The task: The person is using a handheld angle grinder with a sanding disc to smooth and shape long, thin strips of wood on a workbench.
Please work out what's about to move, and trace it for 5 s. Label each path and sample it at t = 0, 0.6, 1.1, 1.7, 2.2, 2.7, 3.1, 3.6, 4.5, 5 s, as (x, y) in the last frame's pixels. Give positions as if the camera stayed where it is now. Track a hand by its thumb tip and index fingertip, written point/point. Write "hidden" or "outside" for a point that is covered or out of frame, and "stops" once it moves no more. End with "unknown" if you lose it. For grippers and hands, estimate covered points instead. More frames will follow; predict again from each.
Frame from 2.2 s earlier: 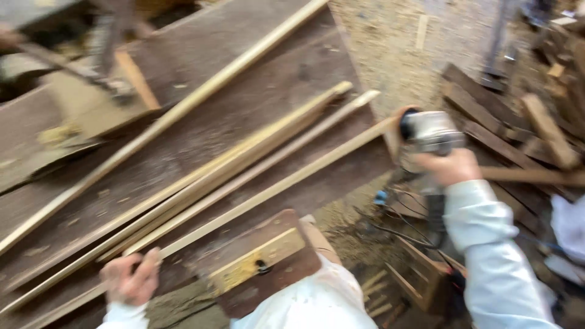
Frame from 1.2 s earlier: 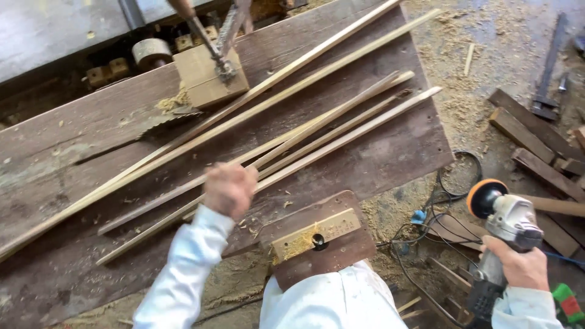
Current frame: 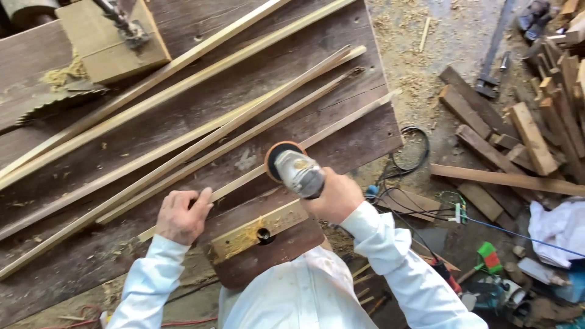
angle grinder with orange sanding disc: (303, 180) (419, 133) (376, 140) (462, 170) (454, 206) (422, 198) (337, 180) (325, 160) (403, 115) (324, 152)
short tapered wood strip: (270, 166) (270, 166) (270, 166) (202, 189) (252, 168) (280, 156) (284, 153) (277, 159) stops
left hand: (210, 205)/(208, 193) (209, 205)/(211, 191) (209, 204)/(210, 188) (249, 165)/(241, 160) (258, 198)/(258, 184) (205, 207)/(214, 199) (208, 204)/(219, 194) (212, 205)/(220, 194) (208, 203)/(218, 189) (209, 201)/(219, 189)
right hand: (298, 202)/(319, 184) (396, 145)/(409, 142) (370, 159)/(377, 153) (445, 172)/(447, 170) (436, 206)/(440, 203) (401, 206)/(410, 200) (318, 207)/(340, 190) (317, 184)/(339, 170) (393, 134)/(397, 130) (329, 173)/(338, 160)

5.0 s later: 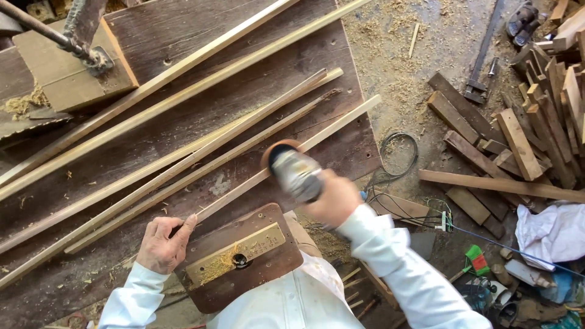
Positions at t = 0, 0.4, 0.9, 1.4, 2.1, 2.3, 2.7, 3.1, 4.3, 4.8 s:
angle grinder with orange sanding disc: (300, 179) (325, 167) (435, 141) (405, 208) (400, 243) (391, 241) (319, 218) (258, 212) (286, 181) (287, 183)
short tapered wood strip: (256, 180) (257, 178) (253, 170) (118, 138) stops
flat wood strip with pointed end: (166, 174) (166, 174) (166, 174) (167, 175) (223, 202) (223, 200) (245, 179) (232, 186) (237, 185) (232, 189)
left hand: (184, 227)/(193, 216) (184, 228)/(193, 216) (156, 240)/(158, 230) (109, 226)/(95, 217) (176, 248)/(165, 239) (143, 254)/(137, 248) (172, 233)/(168, 224) (175, 229)/(170, 222) stops
right hand: (304, 202)/(314, 187) (321, 191)/(333, 180) (419, 145)/(425, 145) (391, 212)/(397, 207) (379, 250)/(388, 240) (370, 249)/(380, 241) (292, 243)/(317, 230) (256, 239)/(279, 218) (277, 213)/(295, 195) (277, 213)/(300, 196)

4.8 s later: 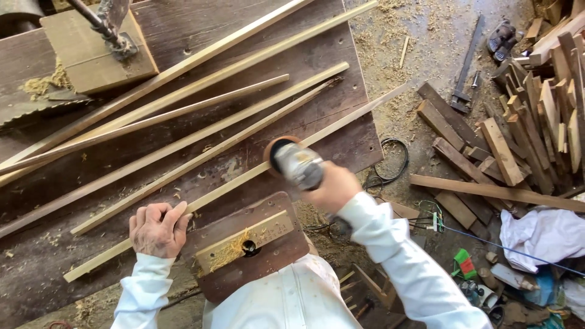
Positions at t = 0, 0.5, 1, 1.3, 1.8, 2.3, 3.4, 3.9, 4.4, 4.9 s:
angle grinder with orange sanding disc: (300, 169) (434, 114) (450, 170) (443, 196) (437, 224) (398, 219) (383, 141) (385, 130) (252, 196) (316, 168)
flat wood strip with pointed end: (239, 181) (244, 176) (63, 224) (218, 205) (217, 195) (241, 193) (233, 191) (243, 183) (231, 196) (230, 192)
left hand: (188, 214)/(184, 207) (191, 212)/(184, 205) (46, 226)/(14, 208) (274, 160)/(282, 162) (168, 250)/(157, 236) (180, 230)/(171, 221) (181, 230)/(176, 213) (181, 228)/(177, 212) (179, 230)/(176, 218) (180, 229)/(176, 212)
right hand: (291, 197)/(311, 182) (417, 123)/(425, 124) (435, 171)/(436, 171) (429, 197)/(429, 199) (422, 222)/(424, 225) (379, 230)/(388, 219) (371, 157)/(377, 152) (374, 150)/(378, 146) (247, 224)/(272, 203) (314, 193)/(319, 186)

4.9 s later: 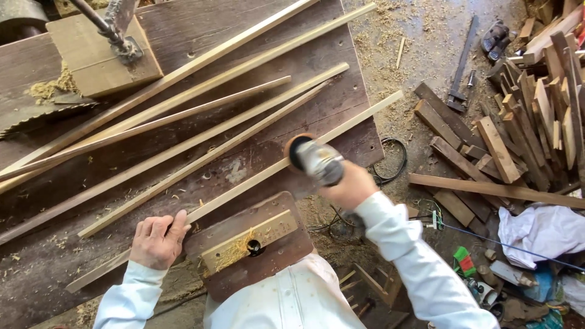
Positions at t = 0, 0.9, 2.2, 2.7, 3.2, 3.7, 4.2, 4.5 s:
angle grinder with orange sanding disc: (322, 166) (438, 176) (352, 209) (288, 195) (363, 165) (413, 151) (325, 179) (391, 161)
flat wood strip with pointed end: (238, 190) (138, 119) (135, 80) stops
medium square-ended wood strip: (169, 154) (169, 154) (246, 188) (248, 188) (236, 191) (238, 189) stops
left hand: (188, 228)/(184, 211) (19, 193)/(14, 205) (194, 215)/(190, 205) (201, 214)/(195, 199) (203, 213)/(197, 197) stops
right hand: (320, 190)/(325, 184) (424, 176)/(427, 172) (326, 223)/(345, 215) (281, 220)/(298, 202) (345, 188)/(359, 181) (399, 163)/(406, 161) (323, 203)/(333, 191) (377, 176)/(383, 174)

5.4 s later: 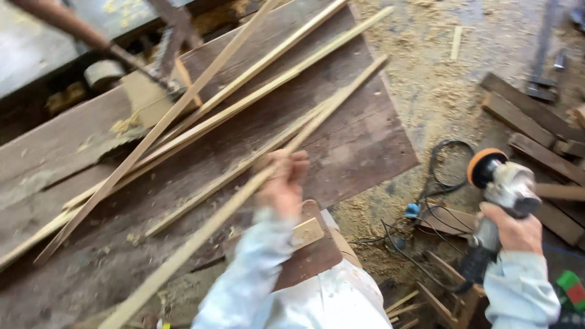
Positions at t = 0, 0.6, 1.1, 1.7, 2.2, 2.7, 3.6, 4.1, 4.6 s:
angle grinder with orange sanding disc: (501, 206) (502, 230) (457, 237) (360, 206) (317, 185) (435, 130) (349, 177) (392, 154) (439, 134)
medium square-ended wood strip: (251, 186) (274, 170) (301, 192) (301, 171) (289, 178) (290, 179) (257, 196) (251, 200) (252, 202)
left hand: (284, 159)/(282, 150) (292, 195)/(292, 182) (223, 221)/(222, 219) (236, 214)/(230, 203) (237, 212)/(231, 200) (237, 212)/(231, 198) (198, 236)/(191, 221) stops
right hand: (484, 206)/(488, 209) (482, 230)/(485, 236) (439, 241)/(447, 235) (341, 228)/(361, 215) (314, 210)/(334, 195) (420, 144)/(430, 142) (349, 201)/(356, 192) (380, 175)/(389, 170) (420, 145)/(432, 144)

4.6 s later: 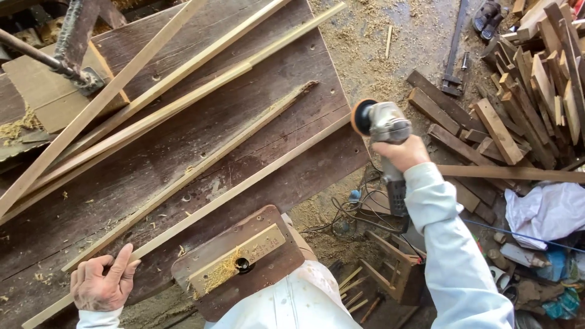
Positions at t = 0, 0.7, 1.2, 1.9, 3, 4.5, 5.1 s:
angle grinder with orange sanding disc: (389, 139) (412, 152) (381, 195) (303, 198) (336, 152) (387, 132) (408, 196)
medium square-ended wood strip: (201, 213) (218, 182) (128, 161) stops
wood strip with dark rough end: (192, 174) (192, 174) (202, 179) (218, 197) (218, 196) (217, 182) (177, 215)
left hand: (137, 260)/(126, 245) (95, 258)/(89, 269) (134, 236)/(128, 239) (155, 248)/(164, 236) (160, 245)/(173, 233) (146, 241)/(141, 232) (252, 167)/(261, 167)
right hand: (374, 150)/(383, 148) (394, 162)/(402, 160) (365, 207)/(371, 197) (284, 228)/(301, 209) (316, 176)/(333, 167) (371, 145)/(383, 140) (395, 202)/(397, 199)

